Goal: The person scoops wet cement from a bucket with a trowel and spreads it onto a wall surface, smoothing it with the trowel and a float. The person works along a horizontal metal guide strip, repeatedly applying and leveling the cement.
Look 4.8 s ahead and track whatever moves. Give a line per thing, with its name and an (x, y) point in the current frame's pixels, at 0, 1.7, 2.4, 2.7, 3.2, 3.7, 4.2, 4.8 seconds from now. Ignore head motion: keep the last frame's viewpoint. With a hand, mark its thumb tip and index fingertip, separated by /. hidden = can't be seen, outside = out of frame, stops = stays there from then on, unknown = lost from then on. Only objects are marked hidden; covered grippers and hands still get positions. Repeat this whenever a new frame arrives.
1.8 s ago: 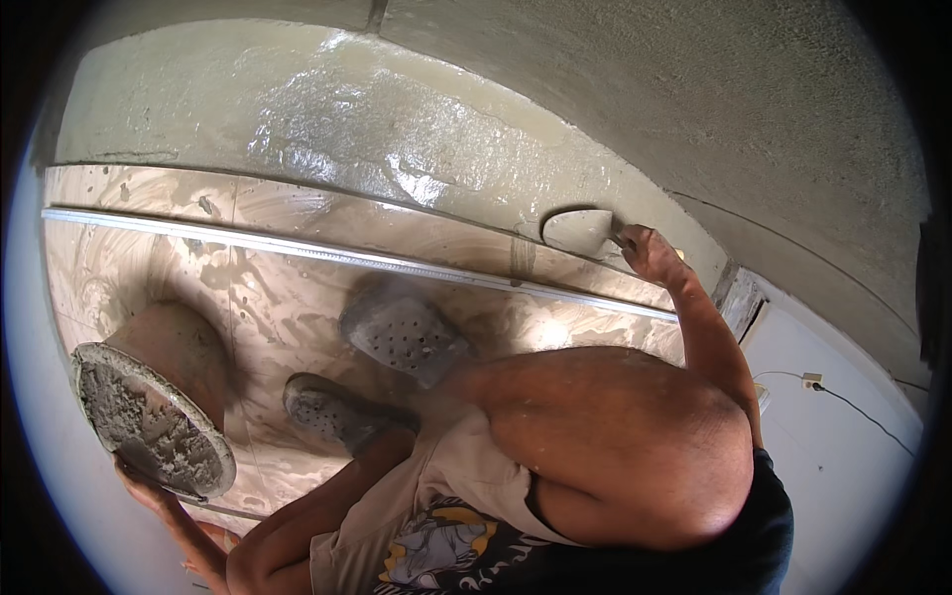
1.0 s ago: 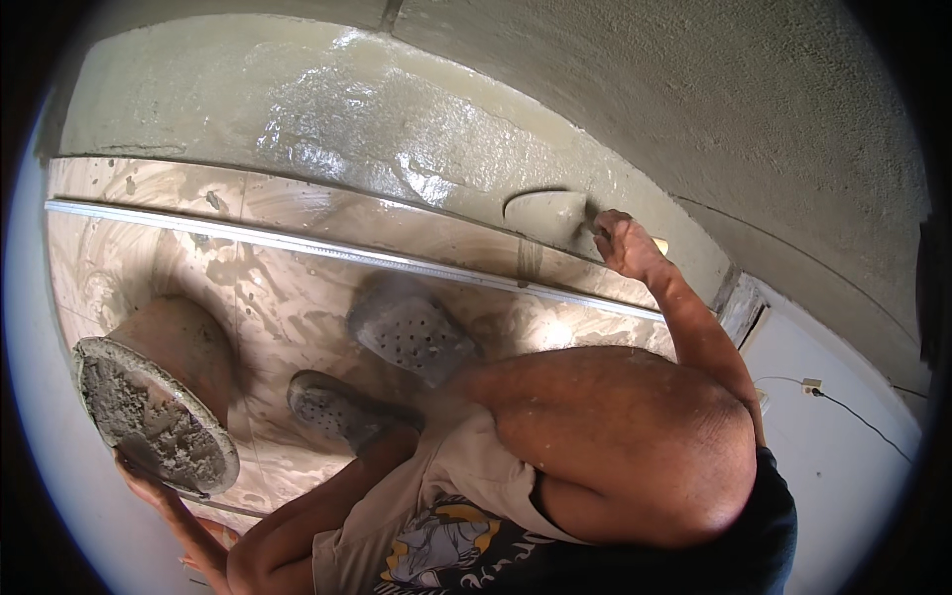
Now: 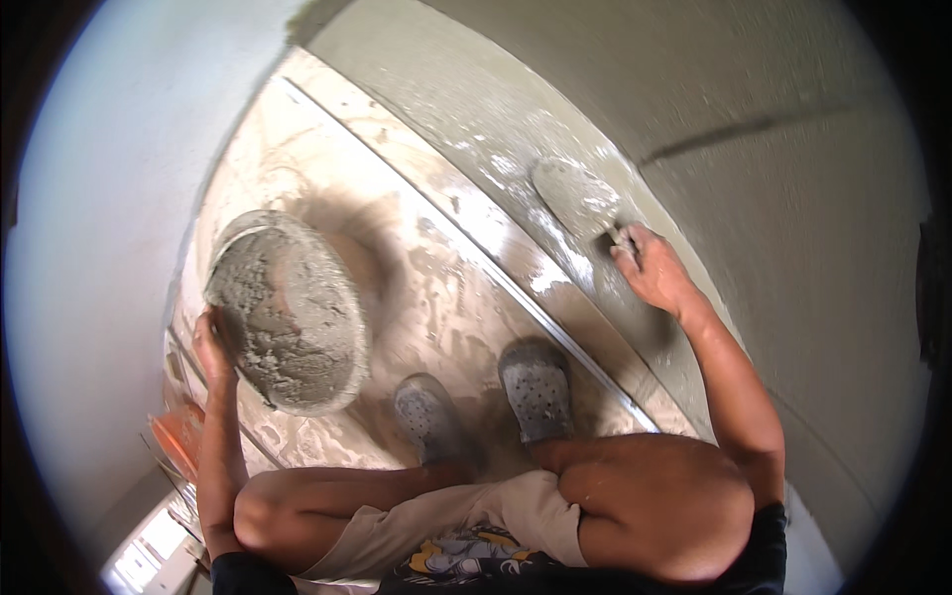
pointed trowel with wooden handle: (589, 208) (378, 68) (426, 92) (440, 115) (487, 148) (260, 297) (359, 208) (399, 257)
cement-coated bucket with wire handle: (295, 309) (306, 339) (300, 333) (297, 334) (301, 330) (300, 322) (319, 296) (327, 299)
left hand: (201, 312)/(213, 306) (212, 335)/(222, 349) (208, 324)/(216, 342) (208, 323)/(217, 341) (210, 325)/(219, 336) (212, 321)/(225, 328) (204, 289)/(215, 304) (247, 254)/(246, 280)
right hand: (618, 250)/(624, 243) (386, 70)/(395, 69) (432, 101)/(448, 95) (451, 122)/(465, 118) (499, 162)/(498, 156) (348, 325)/(319, 303) (437, 233)/(449, 216) (434, 268)/(453, 261)

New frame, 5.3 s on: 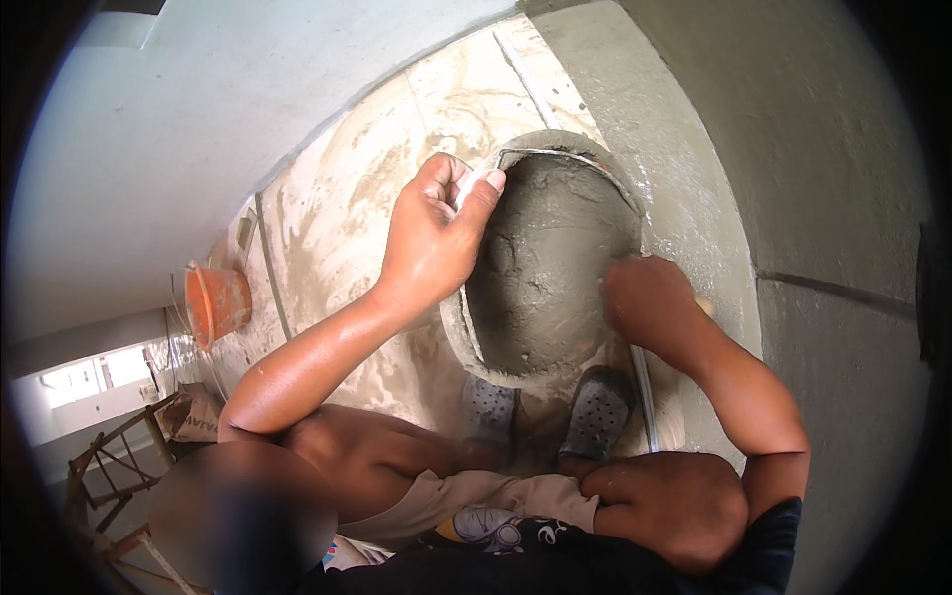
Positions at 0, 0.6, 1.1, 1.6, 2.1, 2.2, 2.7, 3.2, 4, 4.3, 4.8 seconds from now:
pointed trowel with wooden handle: (583, 271) (634, 151) (612, 77) (604, 66) (601, 55) (581, 59) (595, 78) (643, 96) (610, 225) (602, 273) (592, 264)
cement-coated bucket with wire handle: (544, 259) (457, 243) (434, 265) (435, 269) (435, 269) (434, 269) (430, 270) (428, 270) (524, 244) (559, 258) (530, 241)
left hand: (494, 181)/(469, 205) (354, 182)/(358, 201) (342, 208)/(346, 228) (342, 209)/(343, 233) (342, 208)/(345, 232) (341, 210)/(342, 234) (339, 208)/(345, 233) (339, 209)/(341, 234) (446, 160)/(440, 181) (511, 184)/(484, 202) (442, 158)/(432, 184)
right hand: (611, 292)/(617, 292) (682, 195)/(680, 200) (628, 94)/(631, 95) (616, 75)/(625, 81) (615, 60)/(620, 66) (598, 59)/(601, 64) (608, 75)/(613, 85) (656, 106)/(655, 111) (663, 272)/(676, 271) (621, 291)/(636, 291) (629, 302)/(635, 314)

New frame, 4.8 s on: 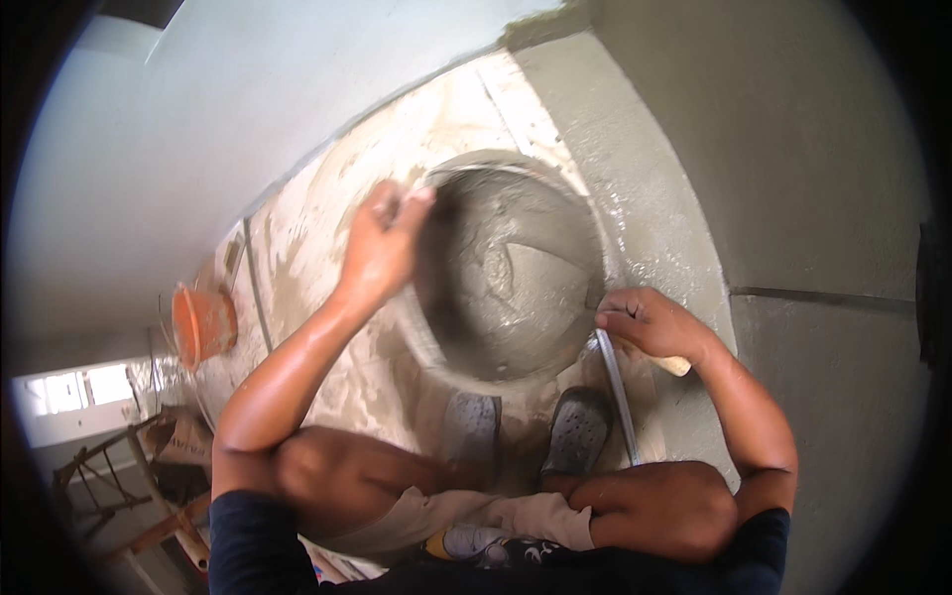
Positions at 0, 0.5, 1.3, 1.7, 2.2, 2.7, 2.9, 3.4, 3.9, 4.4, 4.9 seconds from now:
pointed trowel with wooden handle: (562, 287) (634, 150) (581, 103) (569, 117) (604, 149) (613, 160) (611, 124) (584, 95) (583, 118) (609, 111) (601, 147)
cement-coated bucket with wire handle: (503, 268) (418, 282) (414, 297) stops
left hand: (421, 192)/(412, 217) (331, 228)/(335, 248) (326, 238)/(332, 260) stops
right hand: (598, 321)/(606, 332) (642, 193)/(639, 193) (576, 102)/(577, 116) (568, 80)/(570, 89) (603, 115)/(603, 121) (616, 155)/(616, 169) (613, 122)/(615, 143) (591, 87)/(595, 106) (591, 112)/(598, 136) (610, 106)/(613, 123) (608, 140)/(614, 164)

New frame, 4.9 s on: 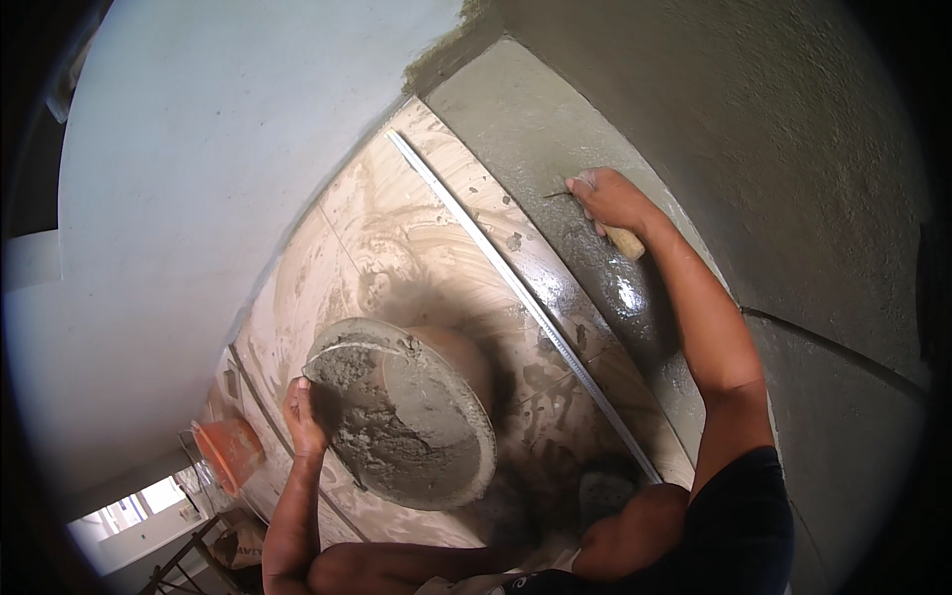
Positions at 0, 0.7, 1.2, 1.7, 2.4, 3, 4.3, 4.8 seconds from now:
pointed trowel with wooden handle: (565, 186) (477, 117) (477, 116) (518, 94) (603, 240) (632, 288) hidden hidden
cement-coated bucket with wire handle: (403, 411) (405, 414) (404, 415) (404, 416) (399, 413) (400, 380) (444, 379) (499, 418)
left hand: (301, 380)/(315, 397) (302, 382)/(319, 396) (303, 383)/(319, 399) (303, 383)/(317, 401) (301, 382)/(318, 396) (305, 349)/(316, 366) (315, 361)/(348, 336) (384, 385)/(418, 358)
right hand: (572, 176)/(586, 199) (484, 116)/(515, 130) (503, 113)/(502, 112) (533, 94)/(532, 93) (613, 249)/(626, 251) (642, 297)/(653, 293) outside outside

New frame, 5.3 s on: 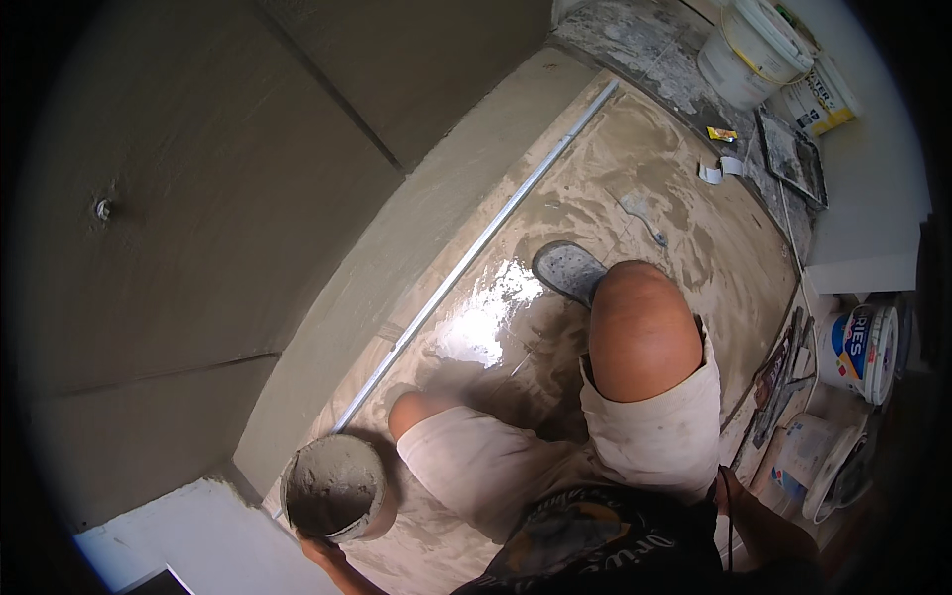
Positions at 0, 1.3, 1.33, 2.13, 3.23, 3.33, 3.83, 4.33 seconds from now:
pointed trowel with wooden handle: hidden (751, 136) (715, 104) (475, 183) (471, 221) (468, 222) (458, 201) (407, 232)
cement-coated bucket with wire handle: (338, 489) (355, 468) (357, 461) (492, 426) stops
left hand: (296, 528)/(301, 513) (358, 495)/(373, 493) (360, 493)/(375, 491) (509, 521)/(526, 515) (702, 428)/(716, 419) (708, 441)/(723, 432) (694, 529)/(715, 524) (726, 461)/(720, 480)
right hand: (702, 475)/(691, 470) (764, 143)/(775, 163) (734, 128)/(746, 144) (495, 163)/(503, 155) (490, 205)/(497, 193) (487, 204)/(495, 191) (477, 184)/(479, 175) (415, 217)/(421, 212)

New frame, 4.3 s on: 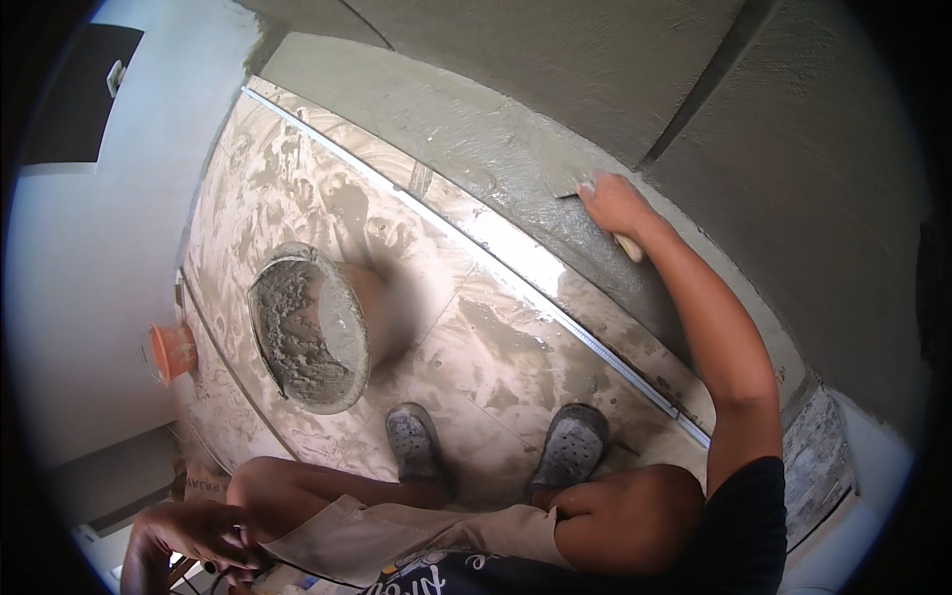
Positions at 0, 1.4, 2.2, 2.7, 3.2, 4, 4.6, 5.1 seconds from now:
pointed trowel with wooden handle: (570, 178) (648, 223) (720, 294) (667, 279) (620, 236) (675, 289) (705, 313) (664, 283)
cement-coated bucket with wire handle: (317, 326) (317, 326) (334, 324) (339, 323) (368, 321) (380, 312) (392, 312) (397, 307)
left hand: (261, 556)/(258, 544) (239, 303)/(250, 312) (247, 303)/(256, 308) (243, 296)/(254, 297) (246, 281)/(259, 284) (229, 292)/(245, 289) (236, 299)/(244, 289) (244, 299)/(254, 296)
right hand: (589, 190)/(601, 195) (657, 237)/(664, 245) (730, 312)/(733, 318) (687, 298)/(691, 298) (642, 256)/(649, 255) (699, 320)/(704, 316) (724, 352)/(728, 344) (691, 305)/(696, 303)

